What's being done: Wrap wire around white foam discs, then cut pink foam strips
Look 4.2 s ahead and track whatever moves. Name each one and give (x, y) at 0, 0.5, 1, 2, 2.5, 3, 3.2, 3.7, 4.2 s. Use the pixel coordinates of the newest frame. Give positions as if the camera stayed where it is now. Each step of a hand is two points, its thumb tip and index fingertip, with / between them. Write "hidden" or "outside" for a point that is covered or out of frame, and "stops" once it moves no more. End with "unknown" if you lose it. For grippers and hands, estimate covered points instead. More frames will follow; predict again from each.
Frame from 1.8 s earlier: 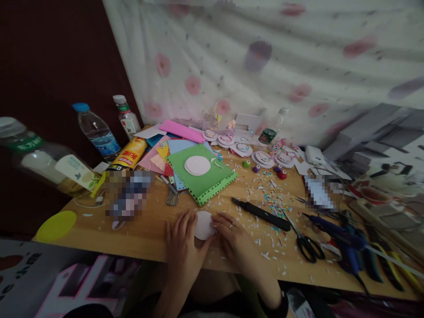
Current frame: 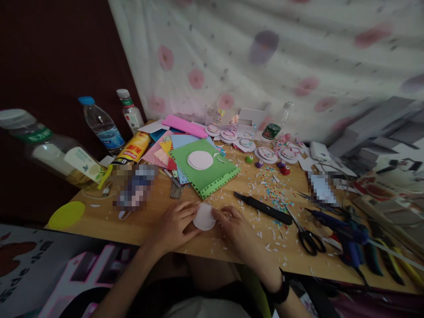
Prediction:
left hand: (198, 226)/(203, 212) (199, 230)/(195, 207) (207, 228)/(193, 191) (208, 209)/(192, 194) (204, 205)/(189, 191) (212, 215)/(196, 197) (212, 223)/(199, 201) (197, 200)/(200, 201) (197, 199)/(201, 203)

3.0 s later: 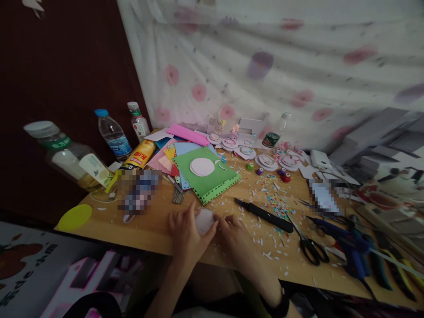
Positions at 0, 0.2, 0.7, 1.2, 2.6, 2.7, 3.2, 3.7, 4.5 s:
left hand: (213, 221)/(197, 202) (213, 229)/(200, 206) (198, 205)/(201, 206) (198, 204)/(202, 208) (203, 206)/(204, 211) (202, 205)/(204, 211) (202, 204)/(202, 212) (189, 201)/(193, 204) (190, 222)/(198, 212)
right hand: (226, 236)/(212, 220) (225, 236)/(213, 218) (228, 238)/(213, 217) (231, 238)/(213, 218) (229, 242)/(210, 219) stops

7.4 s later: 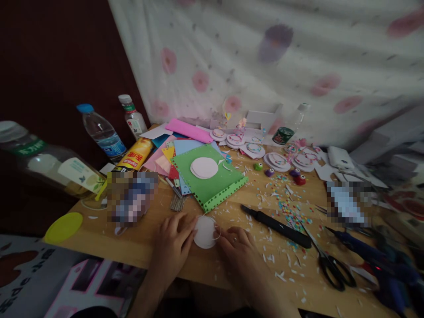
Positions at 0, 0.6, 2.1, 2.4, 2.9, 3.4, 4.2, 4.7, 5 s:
thin white coiled wire: (211, 230) (213, 233) (213, 233) (213, 233) (212, 233) (213, 233) (212, 232) (216, 240) (215, 248)
left hand: (191, 229)/(198, 219) (198, 237)/(199, 221) (198, 234)/(198, 218) (196, 236)/(199, 222) (193, 237)/(197, 222) (194, 221)/(197, 221) (197, 217)/(196, 224) stops
right hand: (233, 254)/(211, 237) (231, 252)/(211, 234) (229, 250)/(212, 235) (224, 255)/(210, 235) (220, 258)/(212, 236) (219, 258)/(212, 235) (225, 255)/(209, 234) (221, 228)/(217, 220) (216, 223)/(214, 231)

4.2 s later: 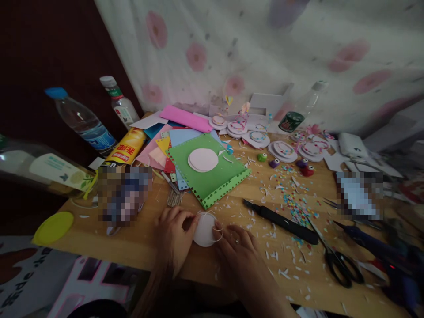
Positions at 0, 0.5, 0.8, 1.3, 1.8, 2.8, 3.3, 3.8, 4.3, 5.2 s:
thin white coiled wire: (213, 228) (217, 238) (215, 247) (206, 246) (209, 249) (222, 246) (225, 249) (221, 251) (226, 251) (213, 248)
left hand: (196, 214)/(195, 220) (199, 213)/(198, 222) (196, 213)/(193, 221) (194, 216)/(191, 229) (196, 225)/(196, 230) (197, 226)/(197, 235) (196, 235)/(188, 244) (195, 235)/(188, 244) (198, 224)/(201, 238) (195, 221)/(194, 235)
right hand: (226, 252)/(209, 231) (222, 226)/(218, 216) (216, 221)/(214, 228) (215, 223)/(215, 233) (215, 227)/(215, 237) (219, 230)/(218, 240) (219, 232)/(218, 241) (219, 232)/(216, 238) (220, 230)/(213, 235) (216, 228)/(211, 230)

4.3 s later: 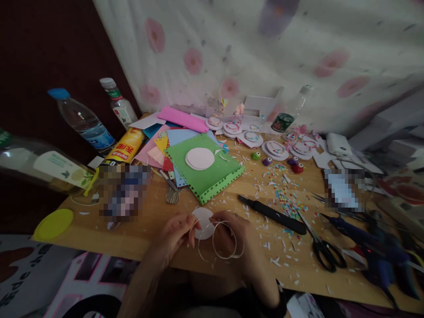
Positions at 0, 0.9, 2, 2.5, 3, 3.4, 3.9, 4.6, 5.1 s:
thin white coiled wire: (221, 240) (210, 237) (215, 235) (212, 243) (207, 251) (210, 246) (207, 248) (206, 245) (203, 254)
left hand: (196, 215)/(198, 230) (193, 212)/(191, 227) (173, 207)/(177, 209) (194, 206)/(196, 227) (187, 212)/(186, 230) (188, 213)/(184, 234) (189, 211)/(185, 229) (193, 213)/(192, 230) (199, 215)/(190, 234)
right hand: (216, 222)/(210, 227) (212, 220)/(208, 223) (210, 217)/(208, 225) (213, 221)/(207, 225) (208, 223)/(208, 232) (212, 221)/(209, 229) (213, 224)/(206, 229) (212, 221)/(205, 226) (206, 222)/(204, 233)

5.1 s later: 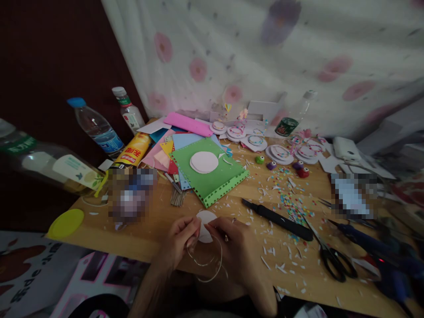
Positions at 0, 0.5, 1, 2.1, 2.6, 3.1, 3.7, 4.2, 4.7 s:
thin white coiled wire: (207, 256) (206, 254) (211, 226) (215, 224) (218, 225) (212, 227) (214, 226) (222, 230) (206, 228)
left hand: (203, 217)/(194, 237) (198, 215)/(189, 229) unknown
right hand: (210, 225)/(208, 236) (209, 224)/(209, 234) (221, 214)/(221, 227) (223, 212)/(224, 226) (223, 214)/(225, 228) (219, 213)/(219, 226) (222, 213)/(221, 226) (231, 215)/(230, 227) (216, 218)/(215, 224)

